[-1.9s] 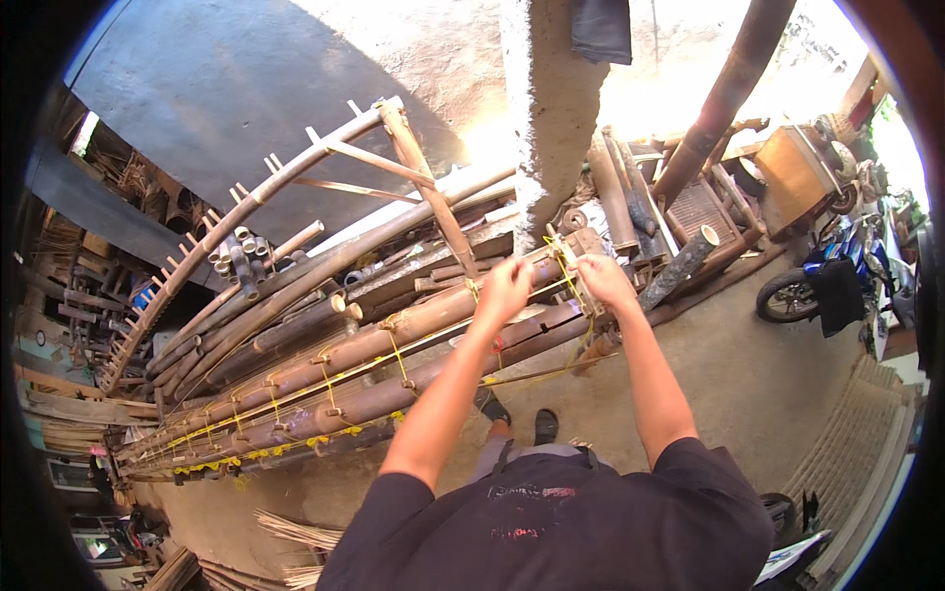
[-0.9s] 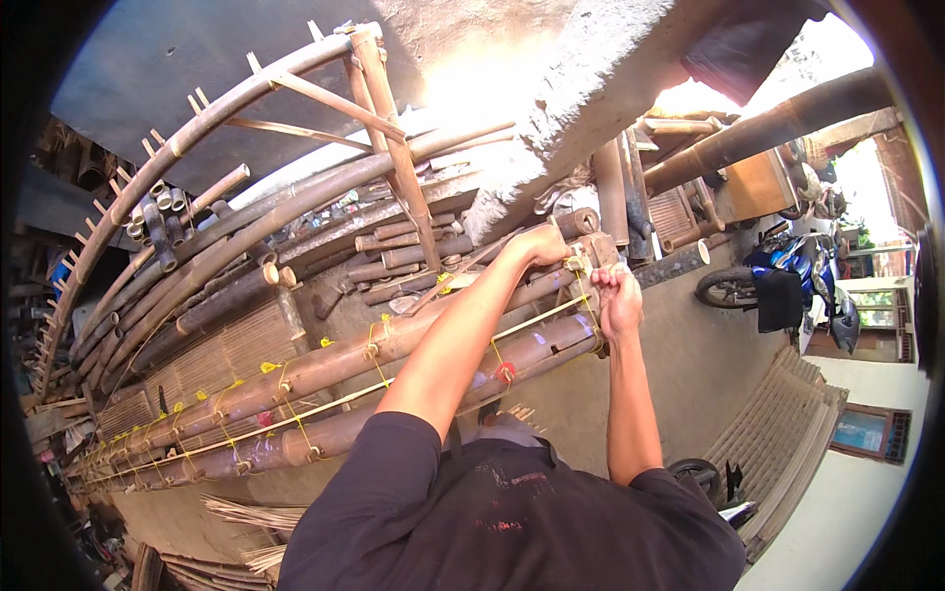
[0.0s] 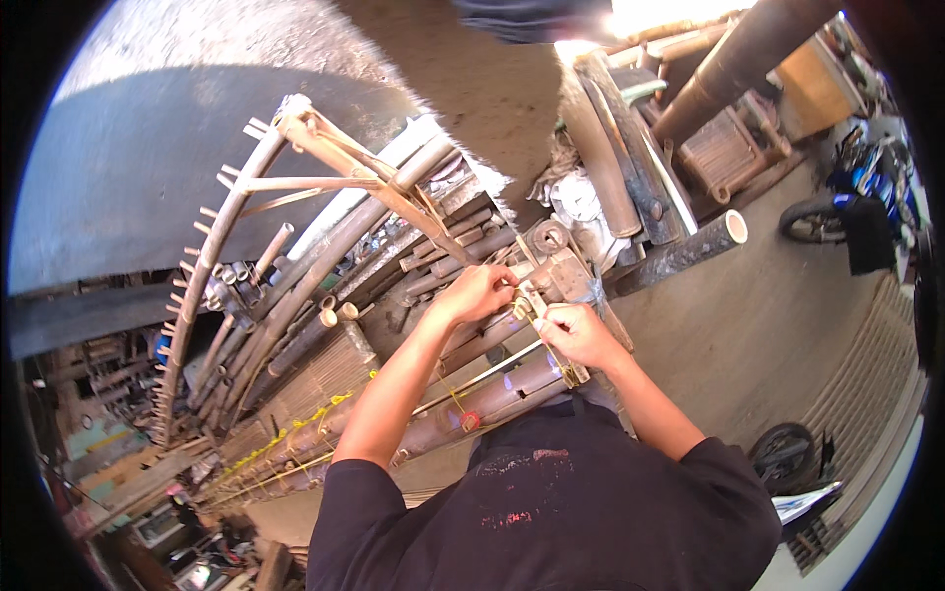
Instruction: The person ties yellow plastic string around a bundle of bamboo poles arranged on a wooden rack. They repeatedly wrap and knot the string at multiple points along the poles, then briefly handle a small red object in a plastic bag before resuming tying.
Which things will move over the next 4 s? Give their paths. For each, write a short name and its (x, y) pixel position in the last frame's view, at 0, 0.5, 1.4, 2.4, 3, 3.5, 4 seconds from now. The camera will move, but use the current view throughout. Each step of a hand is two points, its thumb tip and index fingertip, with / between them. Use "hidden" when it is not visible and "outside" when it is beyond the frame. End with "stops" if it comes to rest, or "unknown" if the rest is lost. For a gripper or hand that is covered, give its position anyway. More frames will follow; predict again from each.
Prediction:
yellow plastic string: (523, 304) (514, 295) (530, 296) (538, 282) (522, 255) (510, 253) (483, 228)
left hand: (510, 291)/(508, 288) (506, 282)/(516, 272) (523, 275)/(523, 265) (516, 257)/(518, 257) (507, 251)/(513, 250) (488, 227)/(498, 225) (492, 239)/(497, 233)
right hand: (538, 327)/(553, 336) (537, 353)/(553, 354) (550, 309)/(559, 287) (554, 311)/(571, 296) (512, 234)/(525, 234) (516, 257)/(529, 257) (456, 196)/(467, 199)

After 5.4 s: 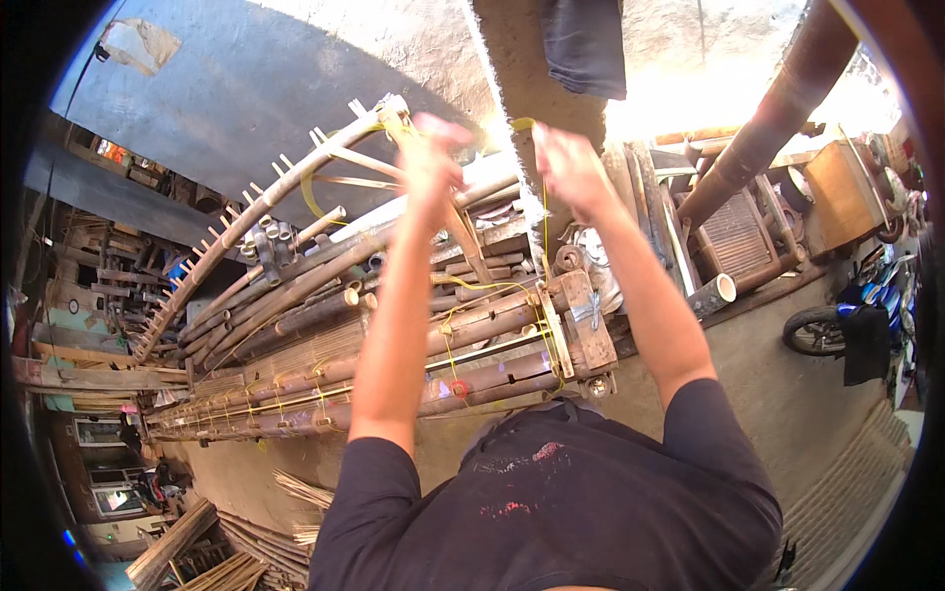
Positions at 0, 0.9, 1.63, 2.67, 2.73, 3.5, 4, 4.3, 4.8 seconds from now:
yellow plastic string: (529, 130) (541, 115) (557, 246) (503, 304) (500, 305) (498, 433) (473, 401) (489, 431) (495, 444)
left hand: (442, 132)/(455, 133) (556, 227)/(562, 244) (564, 262)/(601, 251) (331, 437)/(345, 427) (334, 434)/(348, 424) (513, 452)/(506, 466) (471, 430)/(470, 430) (490, 457)/(500, 485) (508, 462)/(513, 473)
right hand: (540, 130)/(540, 163) outside/(550, 36) unknown

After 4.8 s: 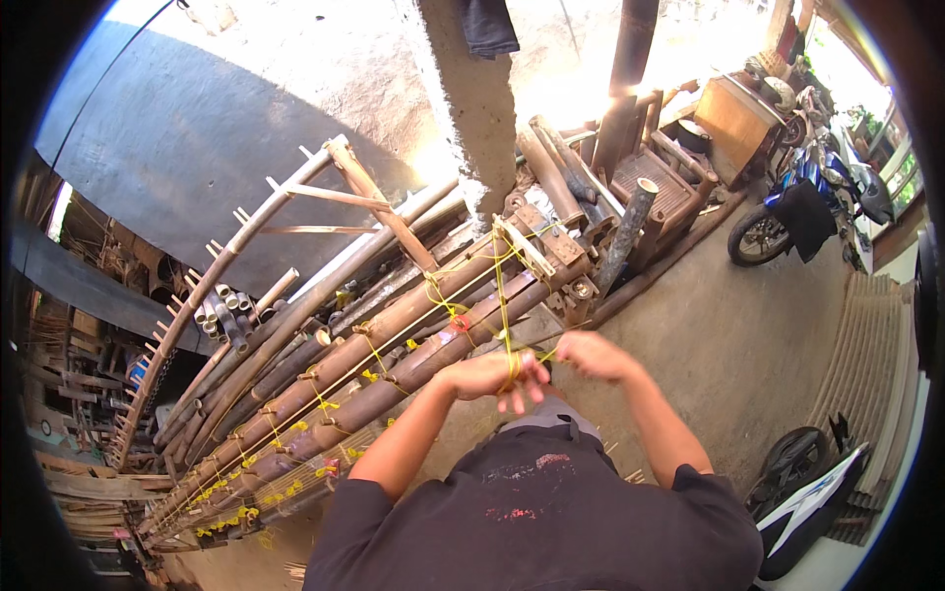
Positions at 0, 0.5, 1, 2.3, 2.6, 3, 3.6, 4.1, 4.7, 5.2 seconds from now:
yellow plastic string: (512, 359) (495, 344) (518, 362) (508, 376) (502, 370) (503, 375) (490, 381) (475, 379) (470, 404) (469, 346)
left hand: (533, 356)/(542, 383) (518, 327)/(538, 356) (531, 345)/(544, 374) (524, 368)/(544, 384) (512, 351)/(548, 361) (523, 371)/(539, 361) (507, 365)/(512, 404) (494, 366)/(501, 387) (472, 383)/(479, 389) (473, 350)/(484, 340)
right hand: (561, 351)/(556, 359) (546, 413)/(546, 418) (548, 392)/(546, 401) (549, 364)/(549, 379) (545, 387)/(546, 400) (548, 345)/(545, 359) (518, 392)/(516, 392) (503, 387)/(501, 380) (487, 393)/(475, 379) (479, 352)/(484, 357)

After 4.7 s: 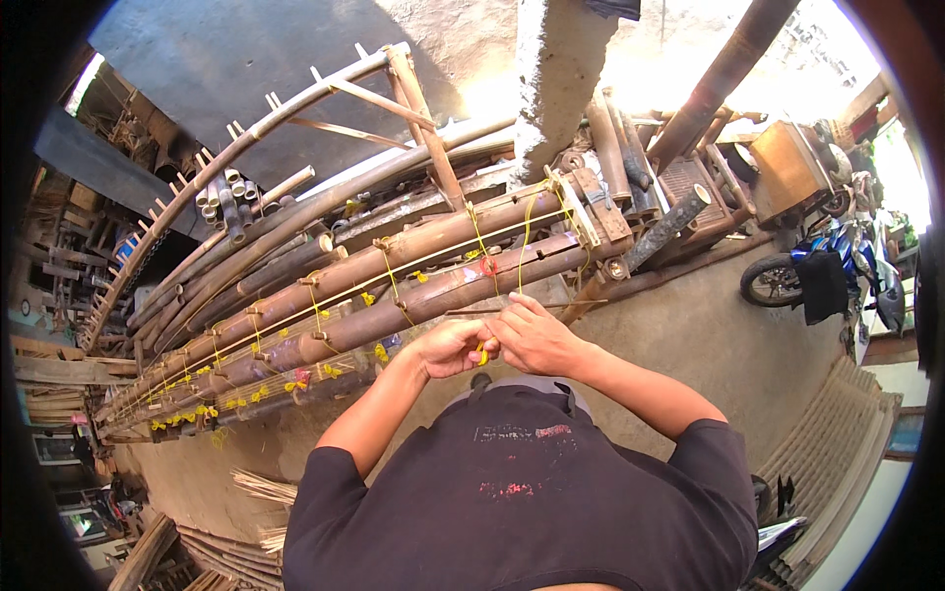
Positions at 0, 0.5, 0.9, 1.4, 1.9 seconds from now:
yellow plastic string: (483, 353) (494, 291) (484, 306) stops
left hand: (490, 331)/(495, 340) (498, 297)/(512, 290) (484, 302)/(491, 301) stops
right hand: (504, 347)/(497, 330) (504, 301)/(505, 307) (506, 261)/(509, 257) (496, 254)/(498, 258) (496, 252)/(499, 250)

